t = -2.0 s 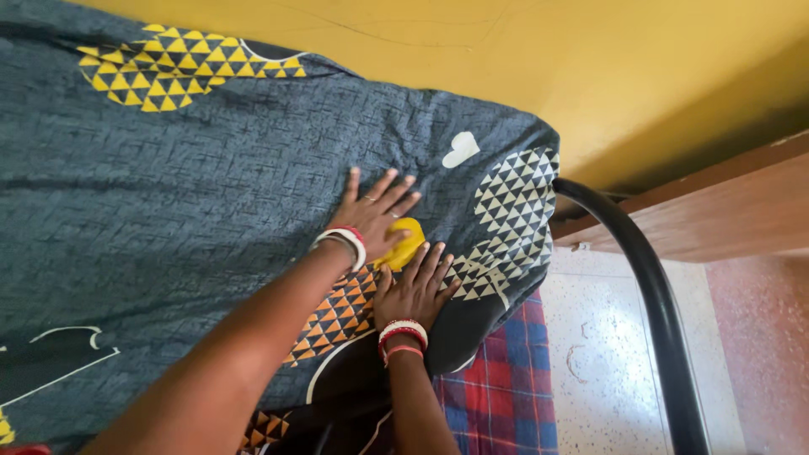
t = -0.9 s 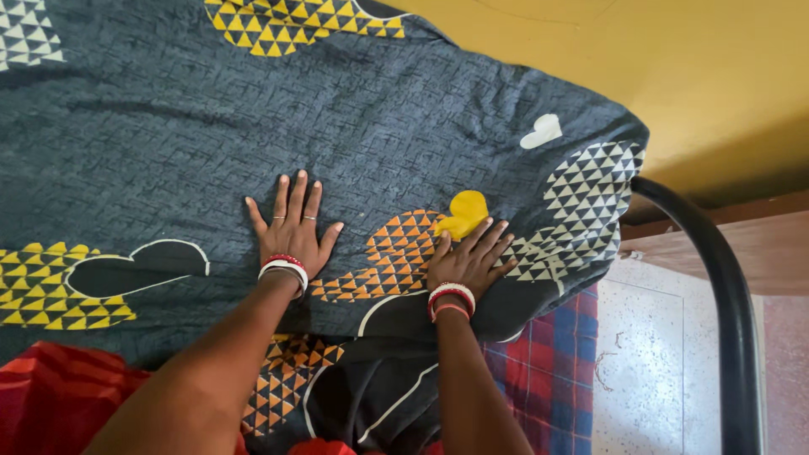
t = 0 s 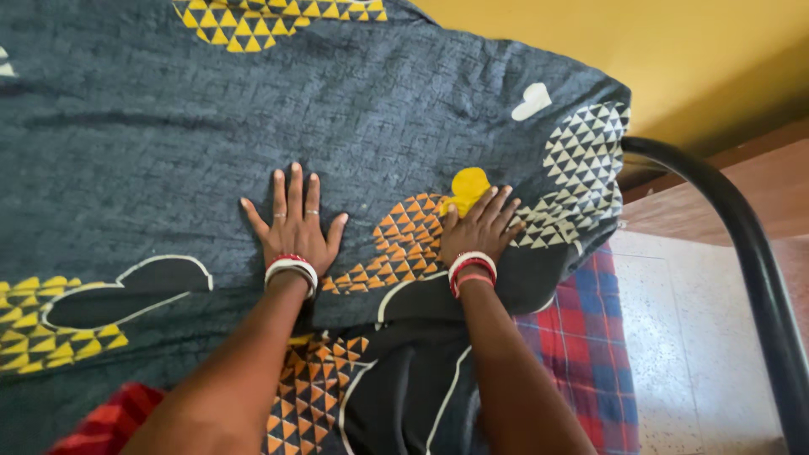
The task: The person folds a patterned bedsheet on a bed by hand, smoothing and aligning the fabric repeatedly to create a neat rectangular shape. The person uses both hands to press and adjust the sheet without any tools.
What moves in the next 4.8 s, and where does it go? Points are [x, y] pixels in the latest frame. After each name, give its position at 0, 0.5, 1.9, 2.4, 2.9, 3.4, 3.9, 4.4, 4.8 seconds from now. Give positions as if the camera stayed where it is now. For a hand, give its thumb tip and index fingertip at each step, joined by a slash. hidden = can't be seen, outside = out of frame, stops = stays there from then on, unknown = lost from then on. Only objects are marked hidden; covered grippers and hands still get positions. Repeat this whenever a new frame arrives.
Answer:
dark grey heart-patterned bedsheet: [310, 158] [332, 208] [225, 301] [235, 288] [228, 295] [226, 307] [241, 312] [258, 321] [260, 313]
left hand: [345, 216]/[314, 175] [344, 214]/[312, 176] [347, 396]/[339, 324] [337, 373]/[340, 308] [326, 382]/[332, 315] [350, 387]/[356, 362] [388, 404]/[377, 394] [416, 409]/[415, 384] [401, 387]/[420, 325]
right hand: [455, 206]/[500, 188] [412, 317]/[455, 282] [401, 383]/[429, 337] [403, 373]/[431, 327] [427, 409]/[459, 367] [489, 390]/[489, 374] [507, 338]/[498, 335] [520, 371]/[523, 368] [447, 363]/[463, 334]

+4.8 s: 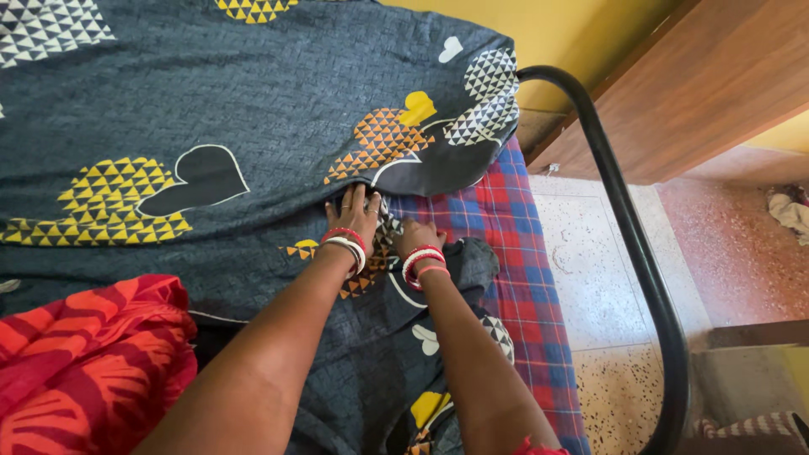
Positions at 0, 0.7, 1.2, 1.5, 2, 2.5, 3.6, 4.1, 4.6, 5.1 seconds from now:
dark grey heart-patterned bedsheet: [265, 190] [270, 190] [276, 186] [281, 186] [280, 192] [285, 194] [295, 177] [312, 189] [303, 193] [309, 197]
left hand: [366, 236]/[376, 192] [375, 243]/[380, 206] [377, 247]/[386, 205] [400, 225]/[402, 197] [420, 251]/[422, 233] [451, 263]/[451, 262] [424, 227]/[432, 227] [465, 245]/[465, 240] [453, 260]/[447, 240] [449, 251]/[441, 231]
right hand: [401, 233]/[411, 215] [463, 214]/[462, 203] [437, 217]/[449, 217] [498, 232]/[499, 226] [485, 226]/[494, 241] [527, 265]/[522, 270] [515, 227]/[524, 228] [575, 232]/[585, 231] [502, 239]/[513, 231] [510, 247]/[527, 238]

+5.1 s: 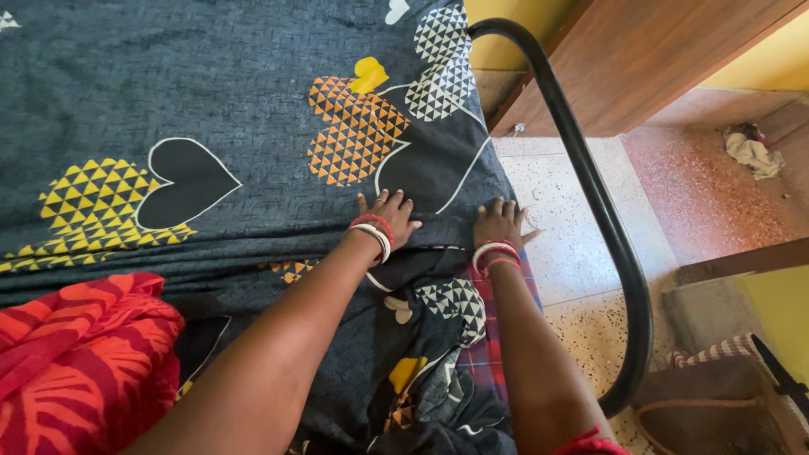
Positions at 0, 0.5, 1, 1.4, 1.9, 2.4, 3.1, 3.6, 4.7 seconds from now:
dark grey heart-patterned bedsheet: [259, 183] [263, 174] [262, 181] [269, 179] [280, 160] [285, 157] [307, 194] [279, 226] [284, 241]
left hand: [417, 222]/[407, 201] [378, 214]/[371, 195] [413, 220]/[408, 194] [422, 225]/[416, 195] [421, 222]/[415, 192] [424, 216]/[419, 187] [410, 221]/[405, 193] [409, 228]/[399, 201] [384, 234]/[370, 205]
right hand: [480, 207]/[497, 196] [393, 226]/[402, 201] [438, 228]/[461, 205] [435, 239]/[456, 215] [433, 238]/[455, 213] [436, 232]/[458, 208] [426, 236]/[446, 212] [426, 243]/[445, 219] [430, 242]/[450, 218]

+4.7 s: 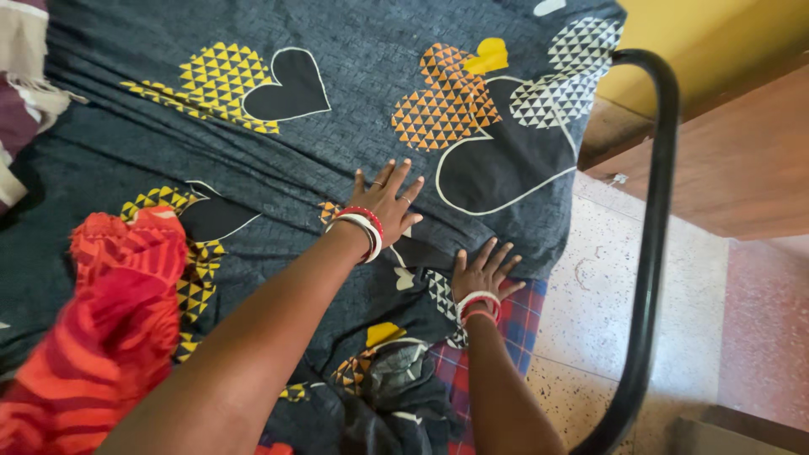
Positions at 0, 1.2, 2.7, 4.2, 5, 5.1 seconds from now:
dark grey heart-patterned bedsheet: [316, 171] [140, 226] [335, 127] [351, 149] [330, 149] [331, 147]
left hand: [418, 217]/[420, 179] [348, 391]/[391, 302] [400, 270]/[429, 230] [416, 267]/[434, 230] [425, 270]/[441, 231] [430, 269]/[448, 231]
right hand: [461, 251]/[496, 238] [454, 379]/[490, 313] [496, 306]/[511, 267] [493, 272]/[503, 261] [492, 256]/[499, 253] [512, 276]/[511, 275]

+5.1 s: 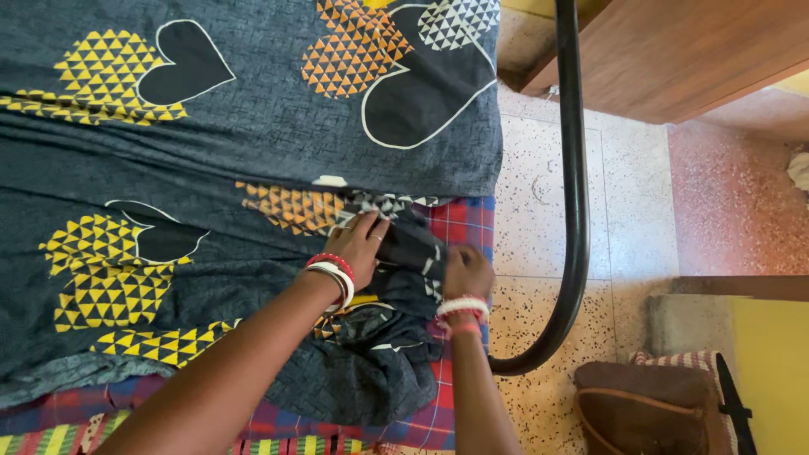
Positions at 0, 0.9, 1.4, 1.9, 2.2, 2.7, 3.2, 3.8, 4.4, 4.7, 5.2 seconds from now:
dark grey heart-patterned bedsheet: [243, 164] [243, 160] [238, 163] [234, 158] [234, 163] [237, 171] [233, 199] [233, 217] [256, 221] [243, 226] [239, 228]
left hand: [373, 262]/[384, 220] [377, 257]/[383, 215] [386, 261]/[392, 242] [392, 262]/[394, 256] [394, 260]/[396, 251] [413, 283]/[414, 272] [403, 333]/[414, 307] [335, 311]/[337, 291] [329, 323]/[339, 285] [342, 328]/[348, 294] [380, 329]/[389, 299]
right hand: [454, 250]/[455, 249] [438, 234]/[436, 232] [465, 230]/[461, 234] [428, 219]/[427, 231] [424, 211]/[421, 228] [475, 233]/[476, 229] [486, 284]/[492, 280] [375, 308]/[388, 276] [433, 307]/[453, 279] [398, 305]/[418, 278] [473, 299]/[492, 280]

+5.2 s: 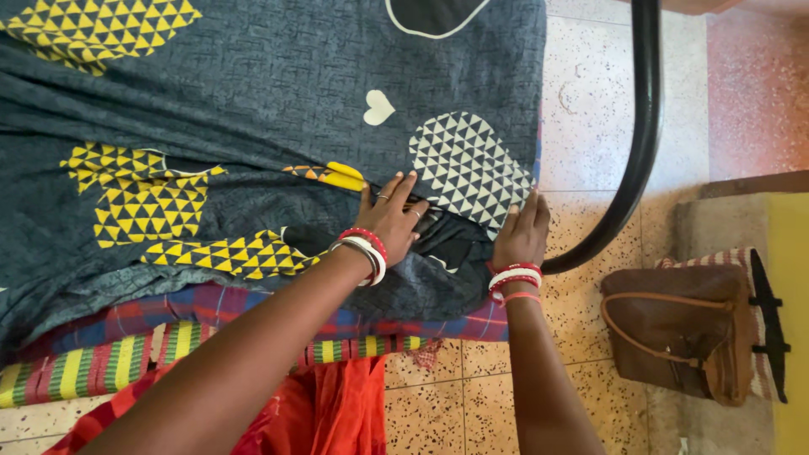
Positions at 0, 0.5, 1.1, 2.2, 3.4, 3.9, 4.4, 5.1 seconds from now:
dark grey heart-patterned bedsheet: [253, 120] [266, 67] [275, 69] [264, 100] [269, 93] [269, 84] [274, 79] [276, 69]
left hand: [414, 235]/[423, 204] [423, 233]/[420, 187] [417, 234]/[412, 186] [432, 240]/[425, 228] [429, 237]/[436, 207] [441, 208]/[475, 175] [438, 202]/[473, 168] [447, 212]/[463, 168]
right hand: [514, 207]/[535, 186] [512, 222]/[529, 217] [465, 203]/[503, 190] [532, 237]/[546, 209] [506, 187]/[526, 189] [539, 158]/[559, 140] [543, 160]/[555, 143] [509, 140]/[517, 111]

